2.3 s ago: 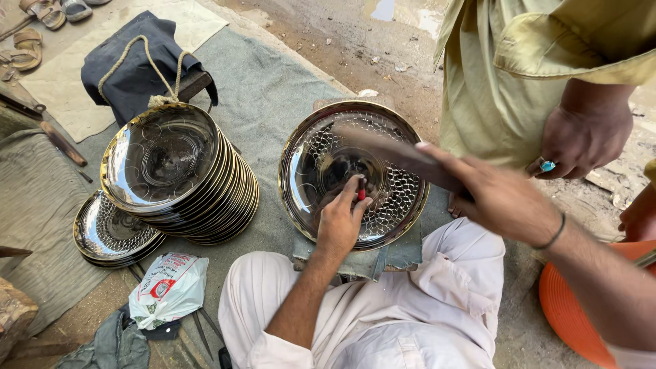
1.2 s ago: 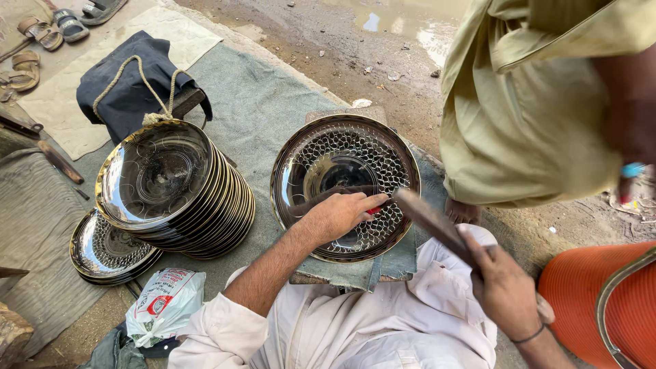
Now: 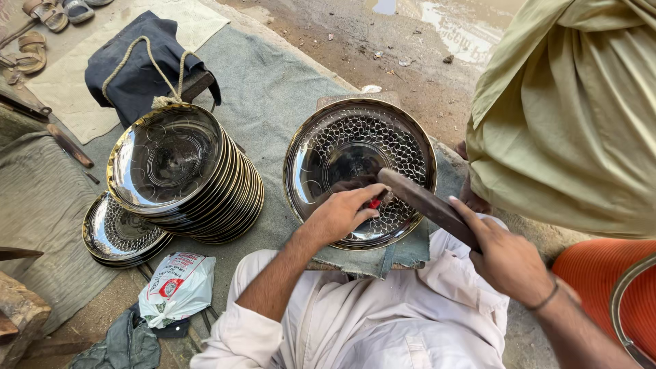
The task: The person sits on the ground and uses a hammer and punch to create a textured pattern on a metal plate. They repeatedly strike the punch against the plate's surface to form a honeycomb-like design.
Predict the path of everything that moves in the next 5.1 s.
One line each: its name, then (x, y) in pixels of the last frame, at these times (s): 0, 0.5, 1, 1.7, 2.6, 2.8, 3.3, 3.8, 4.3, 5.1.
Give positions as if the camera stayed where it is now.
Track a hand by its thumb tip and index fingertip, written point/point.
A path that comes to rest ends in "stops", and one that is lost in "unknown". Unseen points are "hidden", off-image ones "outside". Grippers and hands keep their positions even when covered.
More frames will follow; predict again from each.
long wooden mallet stick: (474, 236) (463, 233) (395, 168) (473, 282) (414, 166) (400, 164) (429, 159) (471, 231) (482, 291) (459, 213)
red-handled metal punch: (376, 202) (378, 206) (343, 203) (392, 224) (336, 209) (334, 213) (340, 208) (375, 210) (377, 201) (363, 201)
left hand: (379, 212)/(384, 182) (377, 216)/(386, 191) (353, 211)/(338, 191) (385, 234)/(404, 217) (349, 213)/(333, 201) (347, 215)/(333, 208) (351, 213)/(330, 193) (378, 224)/(383, 190) (375, 216)/(387, 183) (366, 211)/(370, 183)
right hand: (470, 255)/(458, 193) (458, 253)/(453, 198) (413, 181)/(375, 149) (466, 294)/(491, 246) (394, 171)/(344, 146) (390, 170)/(341, 149) (402, 160)/(361, 144) (468, 260)/(463, 209) (467, 300)/(493, 261) (460, 232)/(452, 181)

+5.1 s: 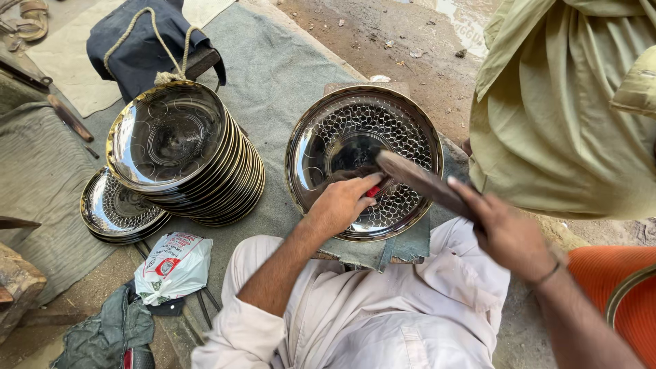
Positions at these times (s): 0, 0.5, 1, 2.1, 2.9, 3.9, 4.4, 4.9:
long wooden mallet stick: (472, 207) (414, 149) (410, 147) (472, 228) (402, 143) (490, 297) (485, 285) (470, 207)
red-handled metal punch: (374, 190) (345, 191) (343, 192) (355, 187) (354, 191) (390, 201) (387, 215) (364, 191)
left hand: (376, 200)/(382, 172) (357, 196)/(339, 177) (357, 194)/(338, 183) (364, 193)/(352, 174) (366, 199)/(352, 180) (389, 215)/(405, 192) (380, 227)/(407, 210) (369, 203)/(367, 172)
right hand: (470, 227)/(468, 175) (421, 151)/(365, 125) (378, 160)/(337, 140) (459, 249)/(483, 197) (423, 159)/(372, 131) (474, 306)/(501, 269) (463, 293)/(484, 252) (458, 228)/(462, 173)

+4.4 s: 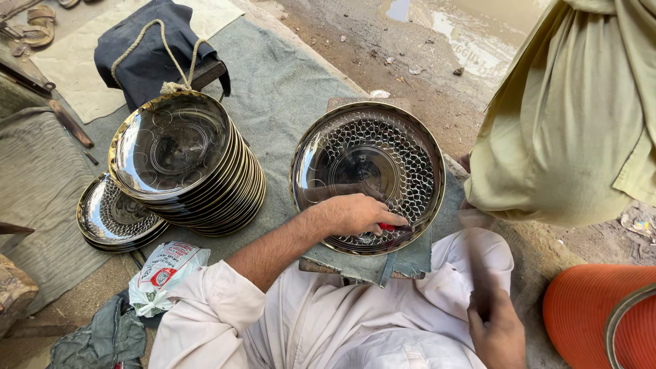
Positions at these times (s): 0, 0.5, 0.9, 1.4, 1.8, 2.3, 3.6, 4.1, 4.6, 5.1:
long wooden mallet stick: (484, 299) (470, 221) (383, 172) (434, 181) (466, 201) (479, 247) (489, 249) (450, 176) (407, 152) (430, 176)
red-handled metal punch: (388, 227) (366, 202) (337, 208) (338, 197) (367, 192) (384, 206) (382, 202) (355, 193) (346, 195) (357, 195)
left hand: (381, 238)/(408, 222) (370, 214)/(369, 184) (350, 213)/(331, 195) (351, 202)/(333, 181) (371, 205)/(363, 174) (382, 219)/(395, 191) (380, 213)/(393, 187) (363, 203)/(349, 177) (356, 203)/(340, 181) (363, 206)/(354, 179)
right hand: (461, 307)/(483, 267) (459, 242)/(463, 188) (404, 180)/(360, 160) (452, 199)/(414, 152) (465, 217)/(445, 164) (469, 267)/(480, 210) (469, 258)/(507, 213) (457, 179)/(401, 154) (403, 172)/(380, 102) (435, 195)/(411, 139)

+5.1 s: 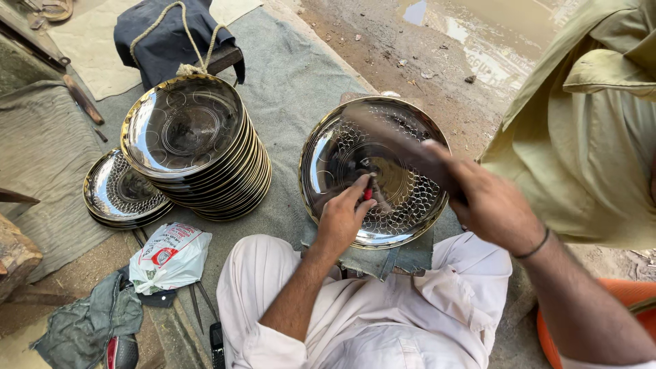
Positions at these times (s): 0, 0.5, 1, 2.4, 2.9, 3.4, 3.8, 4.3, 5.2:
long wooden mallet stick: (446, 176) (469, 302) (485, 263) (479, 295) (487, 260) (460, 181) (423, 171) (441, 169) (477, 303)
red-handled metal punch: (368, 192) (390, 223) (378, 192) (393, 217) (376, 190) (358, 195) (346, 204) (364, 198) (387, 226)
left hand: (373, 202)/(366, 176) (383, 234)/(409, 221) (378, 203)/(382, 175) (388, 227)/(409, 210) (380, 204)/(374, 174) (366, 205)/(351, 181) (361, 207)/(343, 198) (374, 206)/(361, 181) (386, 225)/(402, 216)
right hand: (448, 197)/(430, 138) (458, 318)/(475, 272) (471, 277)/(497, 232) (465, 310)/(486, 262) (477, 276)/(495, 227) (454, 180)/(416, 154) (401, 178)/(361, 148) (436, 175)/(418, 123) (469, 311)/(493, 272)

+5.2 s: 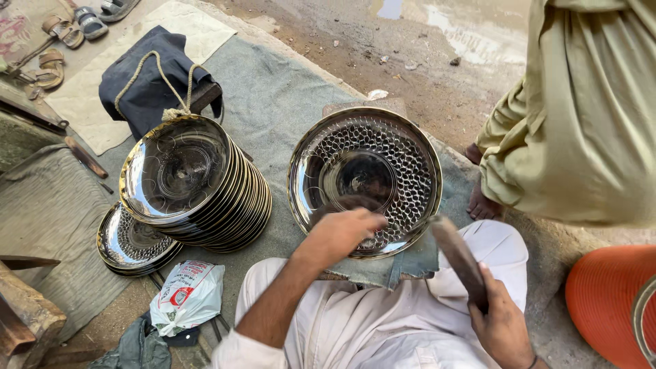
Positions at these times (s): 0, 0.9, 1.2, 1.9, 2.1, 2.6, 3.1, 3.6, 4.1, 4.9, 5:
long wooden mallet stick: (478, 294) (411, 169) (436, 164) (448, 167) (473, 188) (488, 287) (534, 354) (547, 313) (559, 278) (479, 279) (475, 264)
red-handled metal punch: (370, 234) (330, 216) (331, 219) (351, 207) (369, 204) (389, 232) (367, 220) (374, 218) (381, 221) (384, 230) (377, 225)
left hand: (369, 233)/(383, 222) (344, 215)/(321, 203) (346, 219)/(327, 213) (364, 216)/(352, 195) (377, 217)/(370, 192) (384, 247)/(399, 224) (380, 231)/(369, 204) (381, 235)/(376, 213) (377, 239)/(382, 208) (376, 242)/(393, 222) (375, 238)/(387, 212)
right hand: (472, 303)/(487, 260) (407, 170)/(357, 149) (403, 176)/(369, 155) (428, 167)/(390, 158) (482, 199)/(431, 160) (477, 308)/(483, 257) (519, 299)/(498, 242) (444, 224)/(408, 173) (506, 295)/(499, 236) (467, 297)/(477, 243) (462, 283)/(476, 231)

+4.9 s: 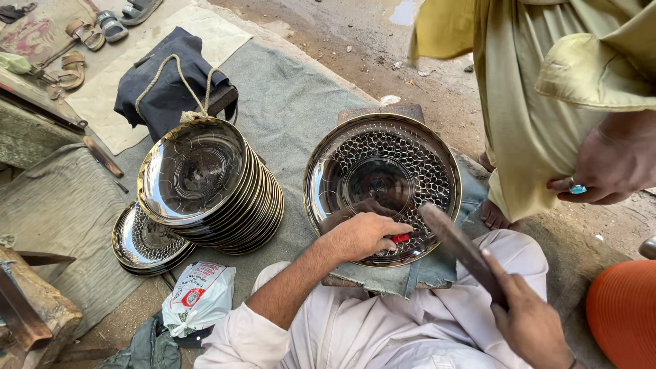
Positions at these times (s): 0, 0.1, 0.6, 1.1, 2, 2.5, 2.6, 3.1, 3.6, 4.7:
long wooden mallet stick: (497, 290) (495, 275) (422, 180) (455, 191) (510, 300) (481, 224) (468, 204) (431, 180) (507, 256) (458, 186)
red-handled metal punch: (401, 238) (395, 233) (353, 224) (373, 215) (408, 237) (385, 219) (378, 213) (356, 220) (394, 216) (368, 212)
left hand: (393, 250)/(410, 231) (392, 246)/(405, 221) (368, 228)/(350, 215) (382, 230)/(369, 204) (400, 244)/(424, 229) (389, 232)/(388, 202) (381, 230)/(372, 202) (370, 225)/(350, 211) (392, 233)/(393, 202) (378, 227)/(364, 200)
right hand: (485, 308)/(496, 254) (481, 294)/(495, 241) (434, 196)/(399, 148) (462, 205)/(422, 160) (501, 311)/(525, 271) (485, 241)/(467, 189) (479, 221)/(435, 180) (409, 183)/(367, 160) (490, 271)/(494, 214) (466, 207)/(429, 161)

